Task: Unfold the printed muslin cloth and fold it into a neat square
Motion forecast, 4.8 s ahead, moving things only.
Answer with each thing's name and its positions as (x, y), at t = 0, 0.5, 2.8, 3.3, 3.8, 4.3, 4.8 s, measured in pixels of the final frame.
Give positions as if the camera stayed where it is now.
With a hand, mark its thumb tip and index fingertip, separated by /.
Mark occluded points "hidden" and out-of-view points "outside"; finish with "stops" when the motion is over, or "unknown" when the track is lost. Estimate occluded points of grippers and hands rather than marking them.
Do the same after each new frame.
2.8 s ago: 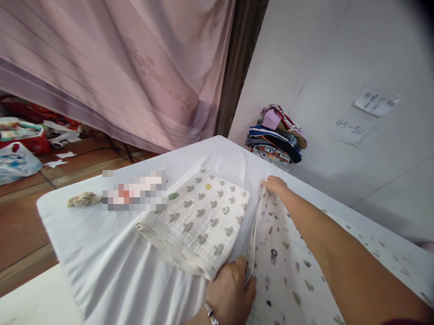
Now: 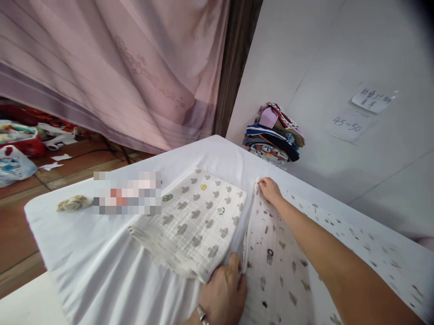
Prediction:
white muslin cloth with small colorful prints: (312, 266) (338, 283) outside outside outside outside outside
left hand: (239, 277)/(238, 270) (237, 272)/(237, 265) (289, 185)/(284, 186) unknown
right hand: (260, 184)/(256, 183) (257, 208)/(254, 199) outside/(391, 315) outside outside outside outside

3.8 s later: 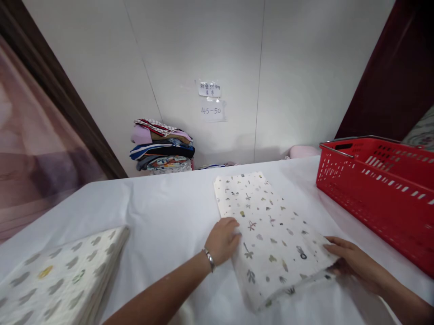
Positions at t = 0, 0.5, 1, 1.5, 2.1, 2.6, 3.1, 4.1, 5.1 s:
white muslin cloth with small colorful prints: (268, 230) (263, 220) (262, 222) (264, 223) (260, 227) (243, 244) (240, 241) (219, 278) (220, 276)
left hand: (238, 236)/(242, 227) (272, 299)/(274, 287) (257, 302)/(264, 299) (250, 305)/(257, 294) (225, 311)/(235, 300) outside/(224, 303) outside/(275, 318) outside outside
right hand: (321, 243)/(316, 237) (321, 247)/(320, 245) (324, 259)/(330, 263) (330, 258)/(334, 264) (322, 274)/(327, 279) outside (300, 299)/(299, 308) (288, 217)/(291, 217) (286, 229)/(293, 229)

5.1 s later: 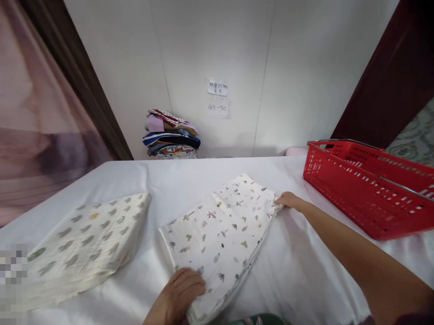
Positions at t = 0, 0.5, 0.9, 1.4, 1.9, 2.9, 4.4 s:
white muslin cloth with small colorful prints: (222, 230) (221, 227) (222, 148) (225, 198) (222, 211) (220, 211) (224, 210)
left hand: (198, 304)/(206, 291) (150, 213)/(155, 201) (162, 139)/(161, 133) (178, 218)/(179, 216) (163, 228)/(178, 218) (210, 190)/(204, 182) (176, 187)/(178, 186)
right hand: (274, 202)/(279, 202) (308, 176)/(305, 172) (293, 124)/(295, 122) (276, 201)/(276, 202) (275, 210)/(275, 211) (220, 190)/(220, 182) (258, 177)/(255, 178)

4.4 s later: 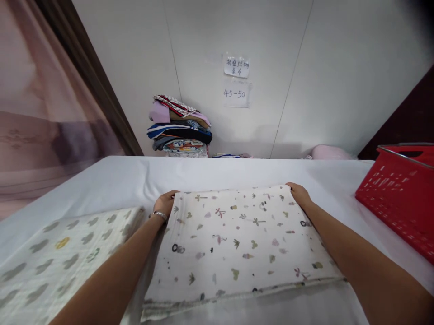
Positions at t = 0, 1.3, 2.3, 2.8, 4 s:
white muslin cloth with small colorful prints: (241, 242) (248, 239) (244, 251) (244, 251) (248, 281)
left hand: (178, 198)/(182, 195) (223, 212)/(219, 198) (199, 211)/(195, 198) (145, 296)/(152, 280) (157, 320)/(154, 322)
right hand: (288, 191)/(282, 190) (287, 187)/(283, 187) (262, 207)/(260, 198) (278, 245)/(270, 230) (161, 322)/(158, 318)

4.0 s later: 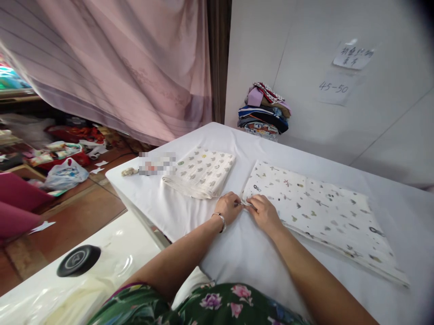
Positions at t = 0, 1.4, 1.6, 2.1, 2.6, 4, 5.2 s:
white muslin cloth with small colorful prints: (313, 209) (311, 209) (310, 209) (310, 209) (310, 208) (302, 201) (301, 200)
left hand: (242, 206)/(240, 205) (241, 203)/(240, 205) (239, 202)/(238, 205) (242, 200)/(239, 204) (239, 200)/(237, 204) (240, 198)/(244, 198) (240, 204)/(249, 199)
right hand: (247, 205)/(245, 203) (253, 201)/(250, 202) (249, 204)/(247, 203) (251, 202)/(249, 203) (245, 205)/(247, 208) (304, 231)/(297, 223) (387, 262)/(398, 273)

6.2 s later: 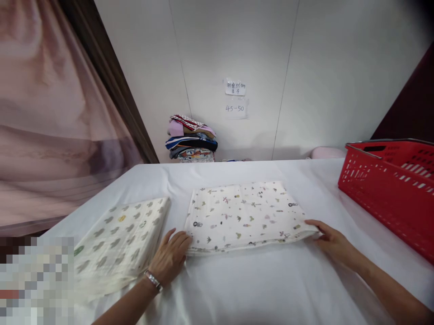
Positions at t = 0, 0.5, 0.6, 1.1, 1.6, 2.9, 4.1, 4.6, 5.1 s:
white muslin cloth with small colorful prints: (243, 217) (245, 212) (248, 209) (286, 250) (253, 238) hidden (253, 228) stops
left hand: (179, 252)/(194, 242) (174, 227)/(181, 212) (171, 215)/(174, 202) (179, 212)/(187, 202) (197, 211)/(197, 208) unknown
right hand: (316, 241)/(305, 223) (318, 218)/(313, 211) (327, 210)/(321, 204) (390, 153)/(389, 148) (279, 174)/(278, 174) (213, 232)/(211, 220) (203, 246)/(204, 232) (210, 236)/(205, 236) (209, 235)/(204, 231)

